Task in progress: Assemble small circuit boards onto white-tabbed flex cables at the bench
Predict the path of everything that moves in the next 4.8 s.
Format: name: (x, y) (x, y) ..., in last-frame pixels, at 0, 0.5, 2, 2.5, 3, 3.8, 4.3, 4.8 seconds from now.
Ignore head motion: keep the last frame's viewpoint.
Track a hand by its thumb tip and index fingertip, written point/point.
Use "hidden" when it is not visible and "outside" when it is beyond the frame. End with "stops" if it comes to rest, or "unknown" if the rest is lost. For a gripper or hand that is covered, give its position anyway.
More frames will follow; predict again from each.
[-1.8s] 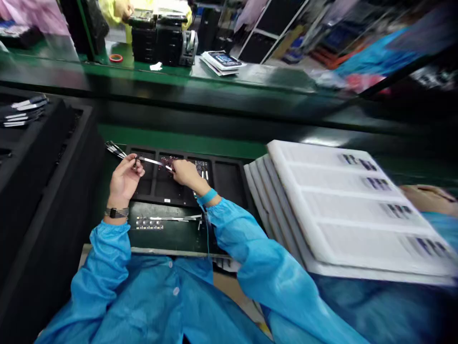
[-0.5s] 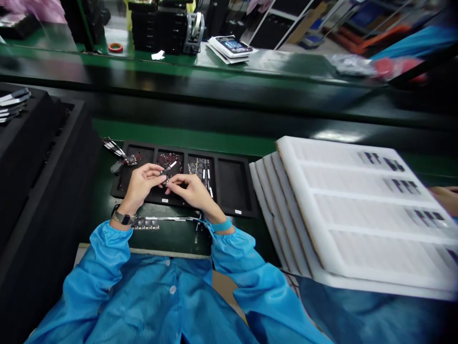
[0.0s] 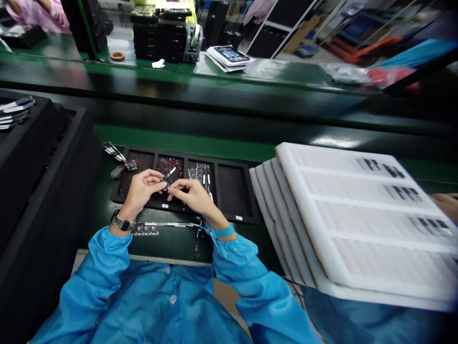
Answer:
circuit board with white-tabbed flex cable: (167, 178) (165, 178) (144, 160) (128, 164) hidden hidden hidden hidden
left hand: (169, 185)/(163, 178) (168, 183)/(161, 177) (134, 165)/(134, 162) (119, 172)/(119, 166) (119, 174)/(120, 170) (131, 231)/(132, 225) (130, 227)/(130, 226) (132, 225)/(133, 215)
right hand: (166, 189)/(168, 196) (166, 187)/(168, 193) (147, 156)/(155, 158) (131, 159)/(131, 161) (157, 158)/(153, 154) (187, 189)/(188, 192) (187, 191)/(187, 194) (181, 200)/(182, 202)

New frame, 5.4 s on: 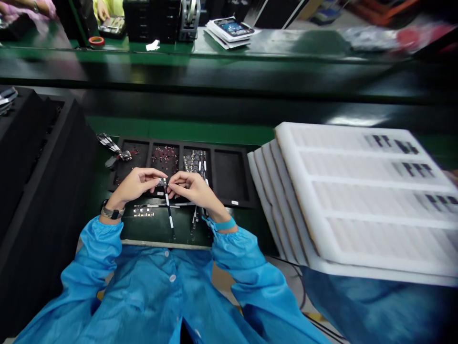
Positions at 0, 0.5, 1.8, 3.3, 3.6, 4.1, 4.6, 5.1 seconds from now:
circuit board with white-tabbed flex cable: (166, 192) (163, 193) (160, 194) (159, 197) (141, 177) (131, 162) (133, 152) (158, 173)
left hand: (162, 181)/(166, 179) (162, 185)/(166, 179) (162, 185)/(166, 183) (164, 190)/(166, 186) (136, 169)/(135, 165) (125, 159)/(123, 154) (132, 162)/(127, 156) (160, 175)/(152, 171)
right hand: (166, 187)/(169, 186) (165, 188)/(169, 189) (162, 189)/(166, 193) (161, 192)/(164, 194) (177, 175)/(174, 174) (167, 166)/(168, 168) (171, 172)/(172, 174) (161, 180)/(162, 184)

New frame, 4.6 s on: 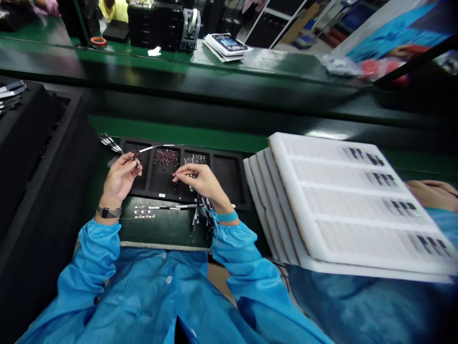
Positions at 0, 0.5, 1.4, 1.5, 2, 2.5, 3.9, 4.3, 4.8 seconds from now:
circuit board with white-tabbed flex cable: (140, 153) (163, 175) (164, 179) (163, 179) (163, 175) (147, 157) (123, 154) hidden hidden
thick bundle of assembled flex cables: (111, 144) (111, 144) (111, 144) (111, 144) (111, 144) (111, 144) (111, 144) (117, 153) (114, 152)
left hand: (137, 163)/(133, 157) (164, 177)/(156, 173) (168, 183)/(158, 178) (167, 183)/(158, 178) (167, 178)/(158, 174) (148, 168)/(146, 166) (109, 162)/(106, 168) (118, 166)/(115, 160) (117, 169)/(117, 159)
right hand: (175, 175)/(176, 176) (166, 183)/(166, 186) (165, 186)/(167, 186) (165, 186)/(167, 186) (164, 180)/(167, 181) (152, 154)/(159, 156) (129, 151)/(131, 155) (136, 154)/(129, 149) (132, 160)/(123, 154)

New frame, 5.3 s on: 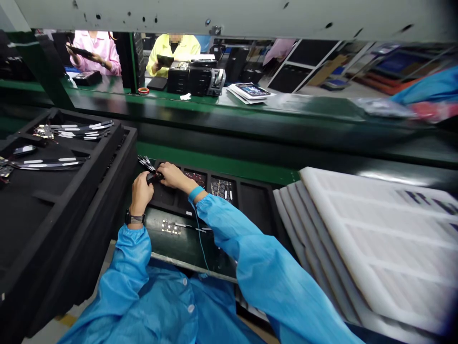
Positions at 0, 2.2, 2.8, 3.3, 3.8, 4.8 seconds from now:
thick bundle of assembled flex cables: (150, 169) (36, 173) (32, 170) (29, 167) (29, 167) hidden
left hand: (150, 183)/(151, 172) outside unknown
right hand: (161, 180)/(158, 174) (71, 232)/(80, 226) (26, 228)/(36, 216) (15, 230)/(15, 228) (129, 198)/(128, 193) (293, 211)/(281, 218)

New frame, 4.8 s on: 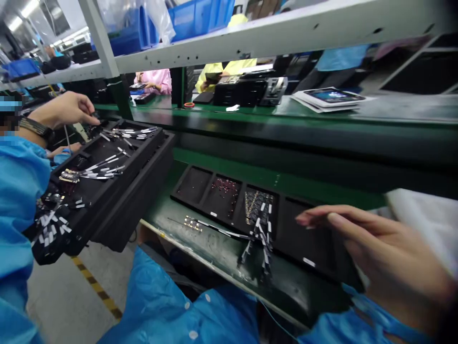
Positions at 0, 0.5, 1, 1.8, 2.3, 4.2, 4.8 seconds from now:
small bunch of flex cables with boards: (110, 136) (172, 125) (226, 164) (196, 171) (186, 176) hidden (185, 171)
left hand: (110, 120)/(91, 115) (182, 112)/(184, 98) (229, 168)/(226, 148) (186, 160)/(189, 160) (189, 176)/(191, 171) unknown
right hand: (317, 207)/(308, 218) (254, 168)/(243, 166) (218, 153)/(230, 152) (182, 154)/(191, 152) (200, 180)/(197, 176) unknown

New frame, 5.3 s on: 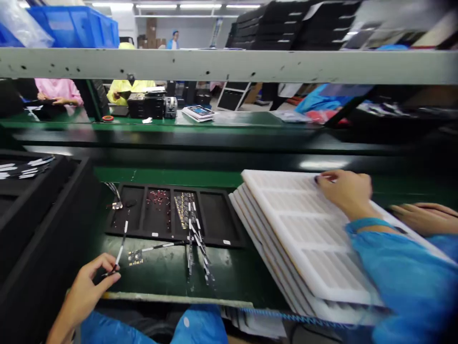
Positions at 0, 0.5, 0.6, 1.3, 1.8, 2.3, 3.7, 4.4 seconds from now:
circuit board with white-tabbed flex cable: (119, 260) (137, 266) (143, 251) (158, 212) (161, 213) (165, 218) (164, 229) (165, 229)
small black component: (319, 179) (249, 198) (230, 203) (185, 202) (182, 213) (178, 218) (174, 224) (174, 224)
left hand: (119, 270)/(108, 277) (136, 276)/(130, 274) (143, 258)/(139, 254) (156, 213)/(156, 205) (159, 215)/(159, 207) (162, 218)/(165, 212) (164, 223)/(165, 220) (165, 222)/(166, 220)

